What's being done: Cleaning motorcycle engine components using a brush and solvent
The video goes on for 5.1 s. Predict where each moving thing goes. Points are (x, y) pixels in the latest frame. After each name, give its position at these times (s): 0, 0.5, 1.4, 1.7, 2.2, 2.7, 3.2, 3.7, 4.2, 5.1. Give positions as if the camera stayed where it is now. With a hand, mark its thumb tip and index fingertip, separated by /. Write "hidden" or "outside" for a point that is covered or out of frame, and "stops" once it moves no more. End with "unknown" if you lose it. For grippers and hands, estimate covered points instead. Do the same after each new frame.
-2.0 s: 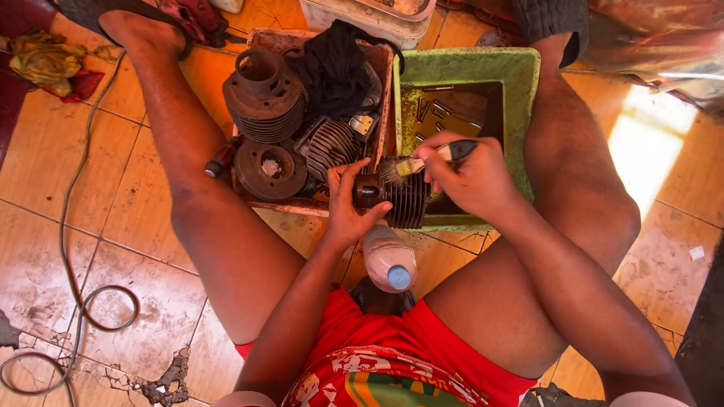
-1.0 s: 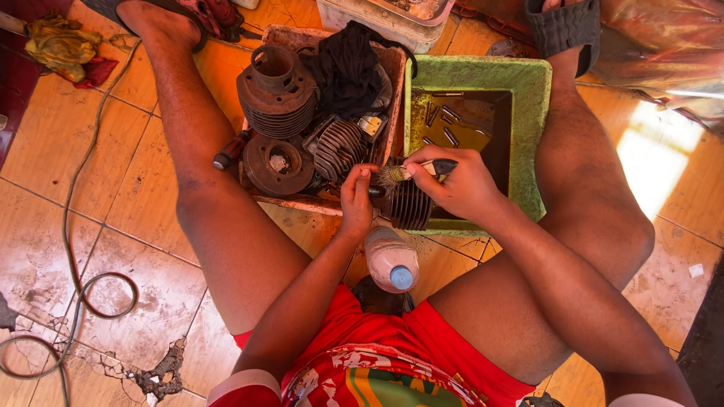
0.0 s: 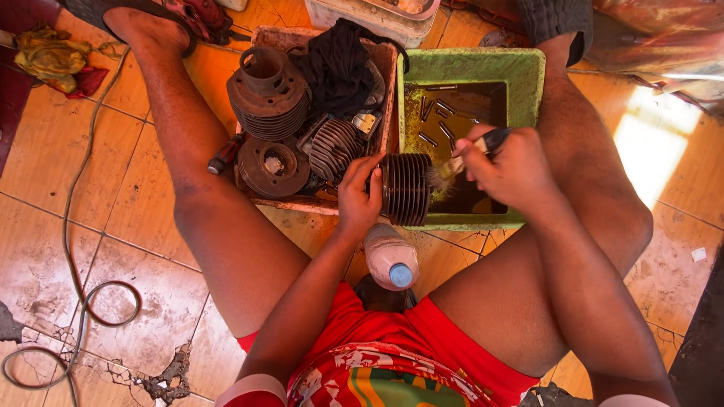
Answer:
wooden paintbrush with black tip: (466, 157) (463, 176) (430, 197) (425, 202) (421, 205) (441, 183) (421, 133) (437, 104) (425, 128) (395, 153)
left hand: (375, 168)/(384, 153) (373, 166)/(384, 152) (373, 167)/(383, 156) (373, 167)/(383, 157) (373, 167)/(383, 157) (373, 167)/(384, 157) (373, 166)/(384, 158) (373, 167)/(384, 159) (365, 168)/(376, 159) (344, 173)/(366, 163)
right hand: (461, 148)/(466, 167) (455, 179)/(450, 188) (419, 192)/(427, 204) (415, 202)/(429, 218) (412, 206)/(425, 211) (436, 180)/(439, 193) (415, 132)/(419, 142) (423, 106)/(426, 127) (412, 122)/(413, 134) (388, 139)/(397, 154)

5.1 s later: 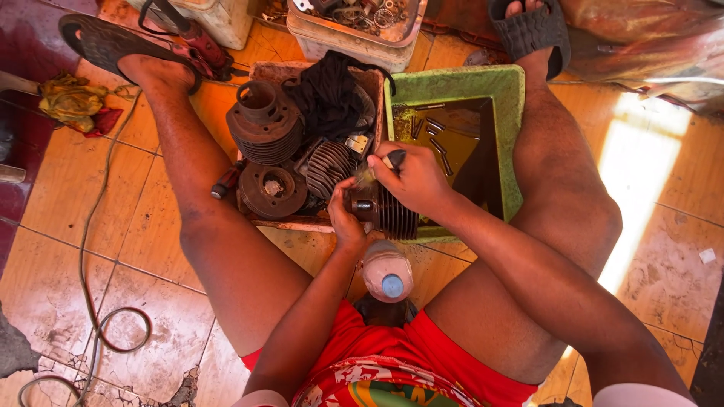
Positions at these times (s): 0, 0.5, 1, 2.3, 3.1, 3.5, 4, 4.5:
dark finned engine cylinder: (388, 209) (391, 225) (393, 227) (389, 218) (386, 224) (389, 226) (386, 219) (386, 218)
wooden paintbrush with black tip: (378, 170) (367, 196) (370, 195) (367, 189) (356, 190) (347, 188) (312, 202) (327, 198)
left hand: (336, 192)/(357, 181) (350, 190)/(362, 187) (348, 186)/(363, 186) (337, 186)/(355, 181) (347, 194)/(339, 167) (355, 184)/(358, 177) (316, 200)/(318, 192) (326, 194)/(322, 194)
right hand: (371, 157)/(381, 170) (354, 191)/(366, 201) (358, 191)/(368, 202) (350, 181)/(364, 191) (347, 192)/(350, 177) (339, 199)/(347, 179) (352, 174)/(353, 163) (355, 168)/(356, 159)

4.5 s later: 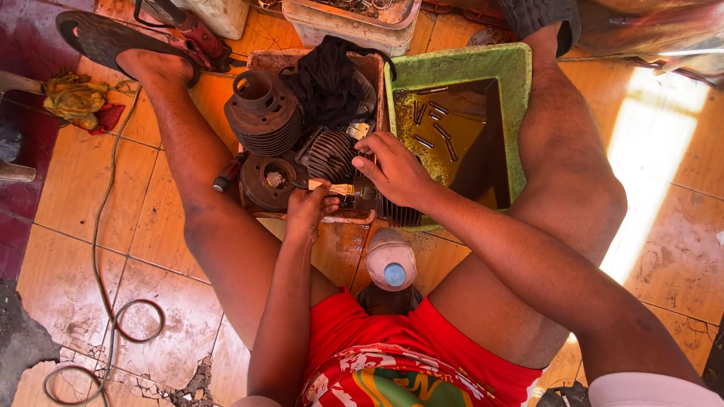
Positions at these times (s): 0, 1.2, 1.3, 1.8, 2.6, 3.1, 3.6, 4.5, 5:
dark finned engine cylinder: (389, 206) (390, 202) (391, 203) (395, 192) stops
wooden paintbrush with black tip: (330, 188) (358, 194) (360, 194) (364, 195) (437, 179) (448, 164) (468, 174) (448, 196) (485, 173)
left hand: (329, 183)/(326, 183) (353, 186)/(359, 190) (354, 186)/(368, 193) (355, 185)/(381, 201) (362, 182)/(369, 194) (367, 182)/(372, 191) (370, 182)/(372, 194) (363, 183)/(367, 209) (367, 181)/(379, 199)
right hand: (356, 156)/(357, 147) (368, 142)/(361, 144) (371, 139)/(362, 143) (429, 147)/(429, 149) (444, 173)/(448, 175) (450, 153)/(460, 152) (456, 152)/(455, 155) (453, 199)/(442, 184) (502, 186)/(500, 162)

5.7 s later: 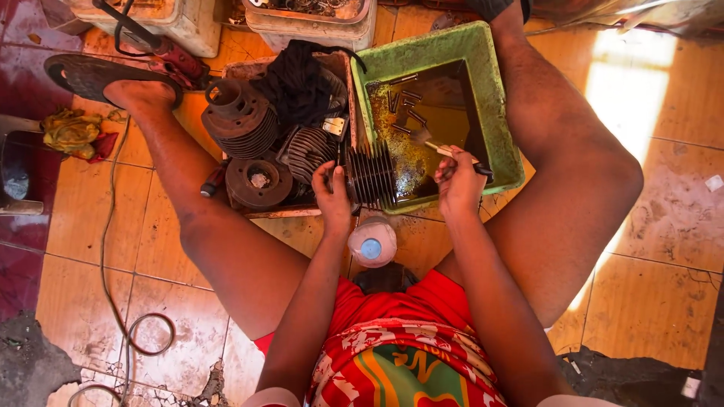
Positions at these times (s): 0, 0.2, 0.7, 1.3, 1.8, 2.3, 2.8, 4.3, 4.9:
wooden paintbrush with black tip: (450, 155) (445, 156) (435, 153) (440, 190) (438, 175) (428, 205) (427, 210) (434, 165) (426, 168)
right hand: (454, 154)/(452, 148) (458, 155)/(449, 152) (447, 150)/(437, 150) (445, 182)/(435, 188) (452, 169)/(441, 170) (429, 199)/(421, 201) (429, 204)/(418, 211) (442, 156)/(430, 158) (441, 163)/(428, 164)

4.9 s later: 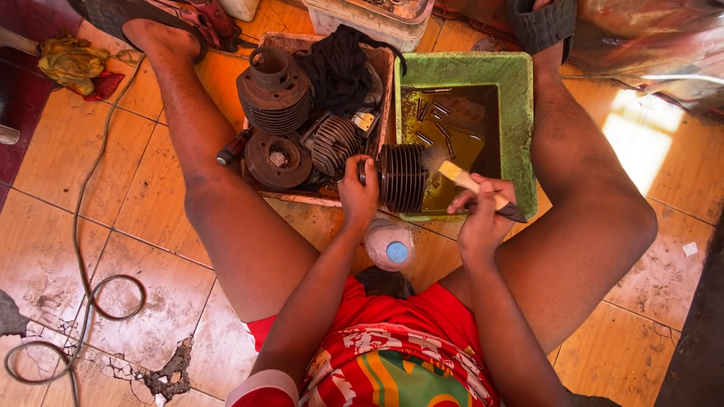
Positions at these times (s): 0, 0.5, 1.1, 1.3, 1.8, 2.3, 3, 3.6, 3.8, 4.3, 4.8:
dark finned engine cylinder: (399, 177) (399, 176) (402, 153) (396, 176) (398, 190) (397, 196) (404, 158) (404, 157) (400, 160) (398, 183) (398, 183)
wooden paintbrush with black tip: (471, 183) (428, 168) (385, 178) (386, 172) (390, 147) (383, 165) (362, 181) (365, 178) (365, 187) (405, 138) (414, 135)
left hand: (371, 163)/(371, 160) (371, 159)/(372, 157) (365, 158)/(380, 161) (361, 158)/(382, 163) (355, 163)/(371, 157) (357, 163)/(373, 162) (360, 167)/(376, 168) (366, 173)/(372, 165) (373, 173)/(368, 159) (355, 160)/(373, 167) (354, 160)/(373, 167)
right hand: (487, 182)/(472, 179) (418, 161)/(421, 172) (379, 185)/(376, 189) (377, 173)/(364, 170) (381, 142)/(389, 147) (377, 162)/(375, 162) (351, 192)/(364, 198) (352, 182)/(362, 187) (356, 196)/(367, 201) (398, 132)/(402, 145) (406, 129)/(420, 140)

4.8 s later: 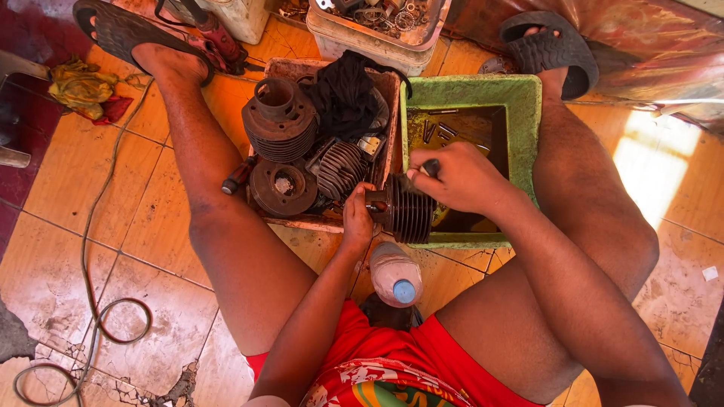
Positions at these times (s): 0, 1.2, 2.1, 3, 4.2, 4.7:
wooden paintbrush with black tip: (420, 174) (420, 160) (436, 156) (434, 139) (419, 150) (415, 154)
right hand: (411, 168)/(426, 180) (408, 155)/(418, 167) (429, 148)/(433, 164) (424, 143)/(428, 157) (413, 140)/(411, 154) (408, 147)/(413, 161)

